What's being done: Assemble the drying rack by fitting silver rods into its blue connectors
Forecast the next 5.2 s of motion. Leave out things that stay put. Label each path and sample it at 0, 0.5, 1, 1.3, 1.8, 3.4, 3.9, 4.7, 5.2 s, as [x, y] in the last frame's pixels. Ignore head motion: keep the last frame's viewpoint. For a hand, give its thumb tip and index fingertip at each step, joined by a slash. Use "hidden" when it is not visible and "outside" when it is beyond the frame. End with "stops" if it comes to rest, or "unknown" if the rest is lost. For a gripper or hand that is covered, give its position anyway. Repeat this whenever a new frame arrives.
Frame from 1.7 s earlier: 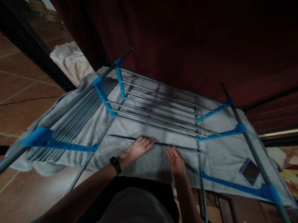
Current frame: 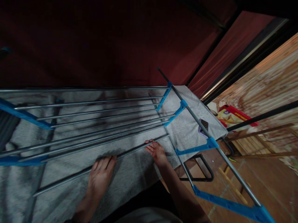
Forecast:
silver metal rod: [120, 156] [121, 157] [119, 157] [119, 156] [123, 154] [123, 153] [117, 156] [108, 163] [112, 160]
left hand: [111, 164]/[116, 158] [112, 166]/[118, 158] [111, 165]/[116, 158] [110, 164]/[114, 158] [101, 168]/[104, 161] unknown
right hand: [152, 140]/[151, 141] [153, 143]/[151, 143] [151, 144]/[151, 144] [151, 143]/[151, 144] [158, 136]/[158, 137] [170, 127]/[172, 125] [170, 133]/[173, 130] [163, 145]/[166, 142] [161, 150]/[163, 148]

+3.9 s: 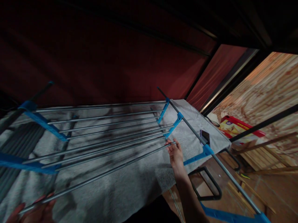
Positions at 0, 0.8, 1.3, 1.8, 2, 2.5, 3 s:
silver metal rod: [122, 165] [115, 171] [118, 168] [117, 160] [125, 157] [134, 158] [126, 164]
right hand: [171, 143]/[174, 140] [166, 156]/[169, 153] [164, 160]/[166, 159] [135, 182]/[134, 182] [131, 188]/[130, 190] [140, 167]/[139, 166] [165, 144]/[166, 142]

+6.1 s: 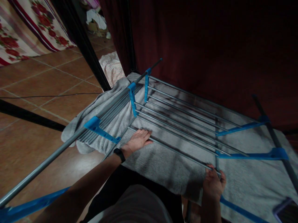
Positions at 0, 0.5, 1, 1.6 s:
silver metal rod: [167, 146] [168, 146] [168, 143] [176, 142]
left hand: [151, 141]/[151, 132] [149, 139]/[149, 135] [147, 137]/[148, 134] [145, 136]/[148, 133]

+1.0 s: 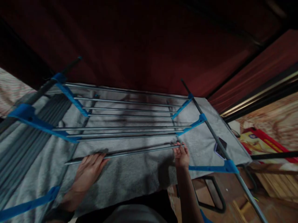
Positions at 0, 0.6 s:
silver metal rod: [133, 152] [138, 149]
right hand: [181, 145]/[183, 144] [191, 135]/[193, 136]

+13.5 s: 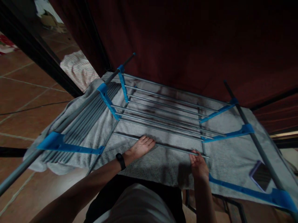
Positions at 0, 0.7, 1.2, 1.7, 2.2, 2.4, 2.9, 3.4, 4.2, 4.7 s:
right hand: [198, 154]/[197, 154] [196, 151]/[196, 151] [196, 151]/[196, 151] [197, 152]/[197, 151] [198, 152]/[198, 151] [198, 152]/[198, 152] [199, 152]/[198, 152] [198, 151]/[198, 152] [194, 155]/[195, 153] [185, 153]/[186, 152]

